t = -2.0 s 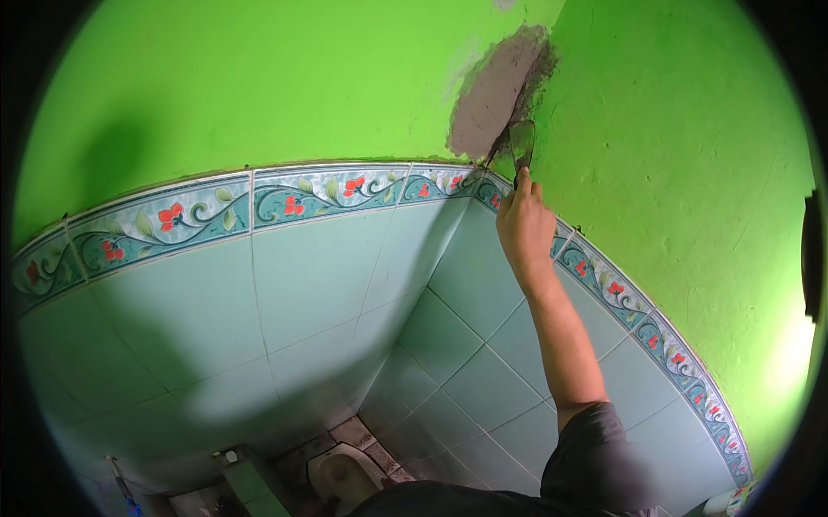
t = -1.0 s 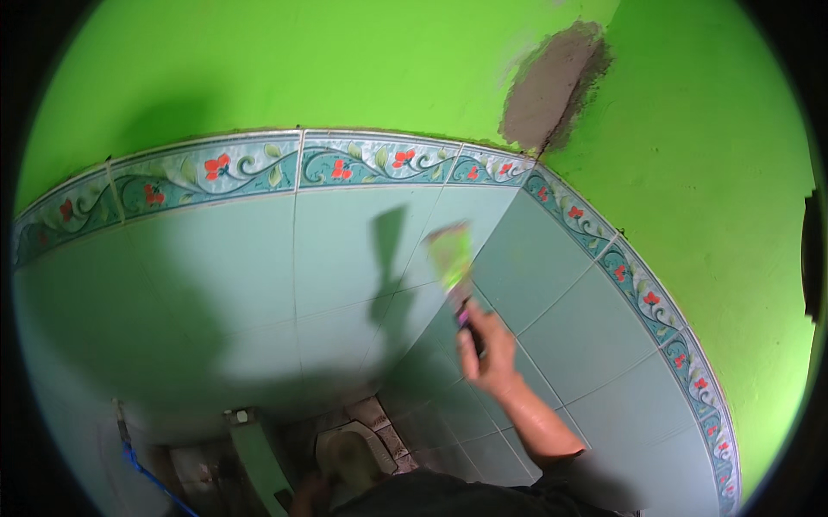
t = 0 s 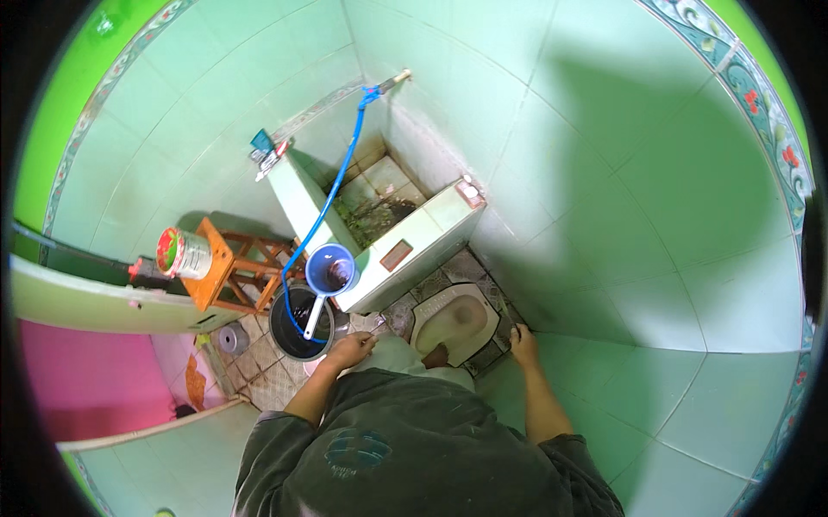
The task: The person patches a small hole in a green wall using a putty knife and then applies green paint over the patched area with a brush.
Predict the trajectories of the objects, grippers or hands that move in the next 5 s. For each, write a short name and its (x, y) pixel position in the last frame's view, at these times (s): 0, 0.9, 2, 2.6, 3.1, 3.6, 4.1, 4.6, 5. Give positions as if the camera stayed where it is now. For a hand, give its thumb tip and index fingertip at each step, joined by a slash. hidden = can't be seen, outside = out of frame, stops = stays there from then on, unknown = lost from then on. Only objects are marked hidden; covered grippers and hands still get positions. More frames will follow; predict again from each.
putty knife with dark handle: (512, 318) (446, 319) (246, 356) (257, 364) (261, 371) (303, 371) (266, 359) stops
left hand: (376, 340)/(374, 340) (326, 379)/(327, 380) (322, 430)/(329, 432) (310, 441)/(318, 445) (269, 428)/(275, 430) (232, 424)/(236, 429) (242, 417)/(245, 420) (243, 406)/(247, 408) (239, 400)/(243, 403)
right hand: (512, 329)/(515, 324) (480, 315)/(485, 314) (260, 355)/(260, 352) (279, 359)/(281, 356) (289, 375)/(293, 370) (330, 381)/(335, 378) (342, 403)/(349, 399) (313, 395)/(321, 392) (307, 397)/(315, 395)

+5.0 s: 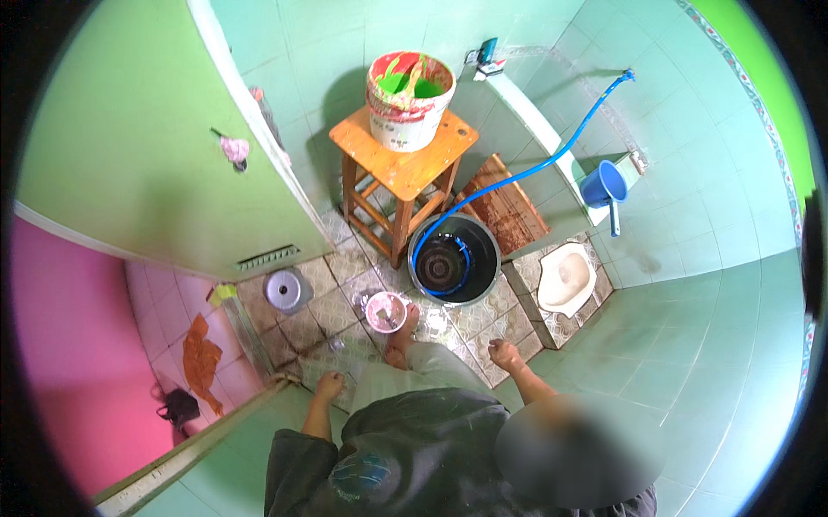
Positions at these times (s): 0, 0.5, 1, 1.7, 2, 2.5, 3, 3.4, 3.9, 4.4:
red-rimmed white bucket of green paint: (408, 101) (408, 101) (408, 101) (408, 101) (408, 101) (408, 101) (404, 94) (406, 97) (412, 90) (540, 93)
wooden-handled paintbrush: (410, 84) (410, 84) (410, 84) (410, 84) (410, 84) (410, 84) (413, 78) (416, 80) (426, 79) (560, 91)
left hand: (342, 373)/(343, 379) (349, 354)/(349, 359) (378, 300)/(376, 302) (349, 161)/(357, 169) (361, 143)/(373, 147) (365, 134)/(376, 141) (365, 91)/(371, 102) (367, 95)/(371, 102) (360, 80)/(357, 80) (476, 62)/(476, 76)
right hand: (489, 344)/(491, 342) (502, 358)/(502, 355) (506, 350)/(506, 346) (537, 356)/(533, 358) (525, 359)/(523, 363) (535, 362)/(536, 359) (535, 350)/(536, 349) (529, 362)/(527, 365) (520, 371)/(519, 370) (586, 332)/(588, 327)

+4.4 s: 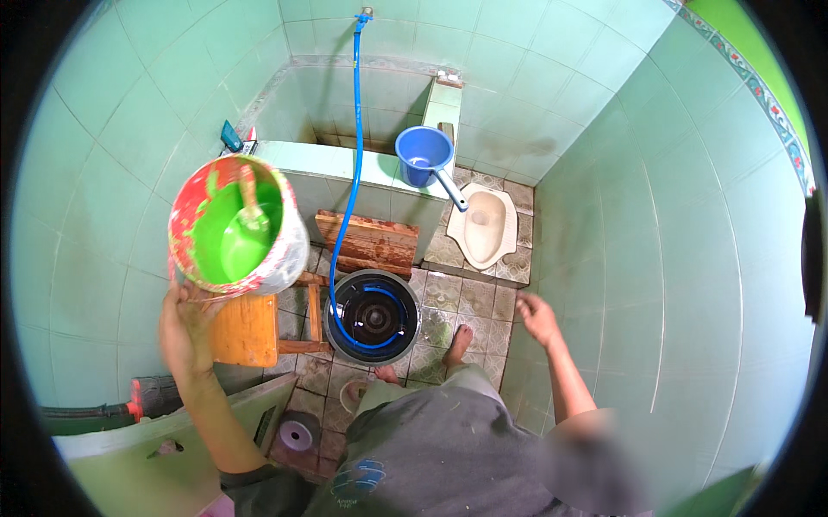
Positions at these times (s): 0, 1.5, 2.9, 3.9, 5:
red-rimmed white bucket of green paint: (239, 226) (544, 101) (545, 27) (557, 41) (555, 42)
wooden-handled paintbrush: (250, 200) (553, 106) (564, 38) (599, 18) (620, 5)
left hand: (174, 281)/(186, 294) (510, 91)/(515, 99) (511, 14)/(517, 22) (520, 24)/(524, 29) (521, 27)/(524, 32)
right hand: (520, 303)/(521, 294) (541, 114)/(539, 114) (588, 29)/(579, 31) (625, 10)/(618, 15) outside/(641, 3)

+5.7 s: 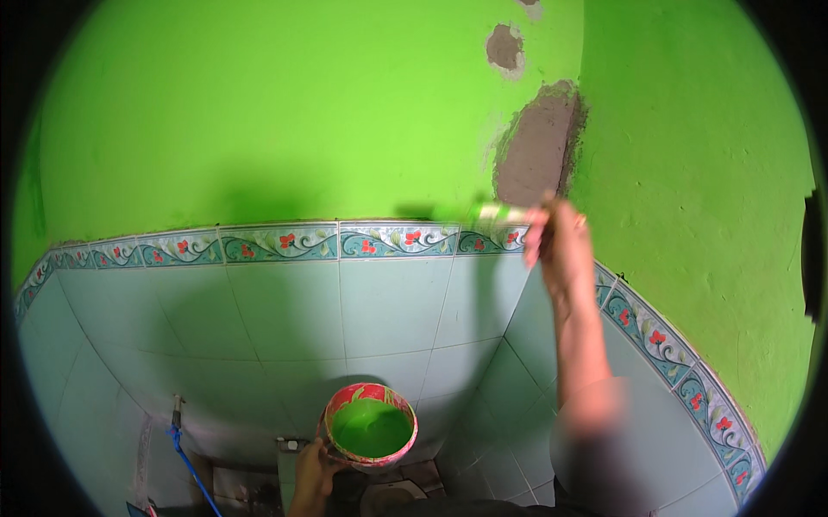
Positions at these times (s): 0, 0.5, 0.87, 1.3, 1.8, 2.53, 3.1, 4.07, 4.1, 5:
red-rimmed white bucket of green paint: (369, 425) (358, 438) (347, 443) (352, 442) (348, 443) (347, 443) (344, 445) (338, 449) (338, 449) (348, 443)
wooden-handled paintbrush: (502, 213) (529, 28) (528, 17) outside outside (544, 0) (523, 73) (540, 38) (536, 43) (553, 77)
left hand: (319, 439)/(324, 447) (319, 453)/(323, 444) (325, 463)/(328, 458) (316, 461)/(331, 459) (319, 459)/(324, 459) (316, 461)/(324, 462) (306, 460)/(314, 456) (299, 465)/(309, 462) (299, 466)/(308, 464) (311, 455)/(316, 451)
right hand: (551, 194)/(536, 217) outside/(555, 12) outside outside outside (565, 3)/(561, 9) (537, 85)/(536, 85) outside/(569, 14) outside/(566, 20) (575, 90)/(569, 107)

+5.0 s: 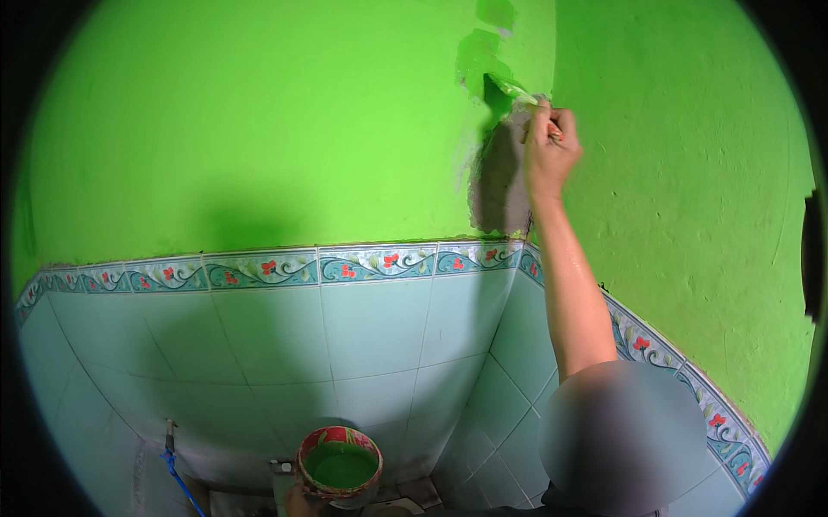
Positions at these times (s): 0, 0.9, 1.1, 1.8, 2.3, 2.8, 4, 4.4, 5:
red-rimmed white bucket of green paint: (339, 464) (346, 463) (346, 464) (350, 460) (360, 459) (372, 458) (379, 441) (390, 433) (406, 426)
wooden-handled paintbrush: (520, 94) (534, 47) (519, 48) (531, 82) (394, 390) (377, 447) (402, 423) (420, 415) (434, 408)
left hand: (303, 477)/(307, 473) (328, 484)/(318, 468) (319, 483)/(318, 472) (325, 482)/(327, 483) (317, 480)/(324, 488) (331, 476)/(338, 486) (331, 457)/(338, 468) (338, 450)/(345, 462) (350, 440)/(355, 453)
right hand: (543, 105)/(538, 123) (551, 50)/(543, 67) (539, 54)/(536, 68) (560, 85)/(554, 100) (413, 375)/(412, 374) (373, 453)/(379, 450) (434, 407)/(425, 415) (452, 393)/(444, 403) (470, 390)/(465, 397)

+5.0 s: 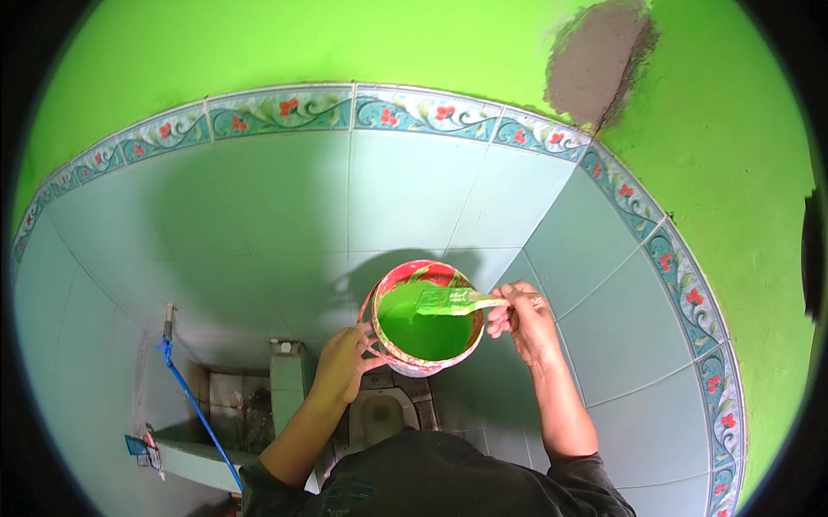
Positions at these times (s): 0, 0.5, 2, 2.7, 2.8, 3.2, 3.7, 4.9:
red-rimmed white bucket of green paint: (426, 317) (434, 316) (373, 336) (375, 338) (374, 338) (381, 339) (390, 344) (387, 349)
wooden-handled paintbrush: (462, 301) (509, 267) outside outside outside (655, 1) (657, 56) (650, 91)
left hand: (360, 326)/(364, 342) (372, 321)/(371, 337) (342, 356)/(339, 347) (344, 364)/(341, 354) (347, 366)/(341, 354) (329, 358)/(335, 366) stops
right hand: (507, 288)/(499, 295) (547, 261)/(540, 267) outside outside outside outside/(676, 1) (654, 56)/(663, 59) (660, 82)/(666, 89)

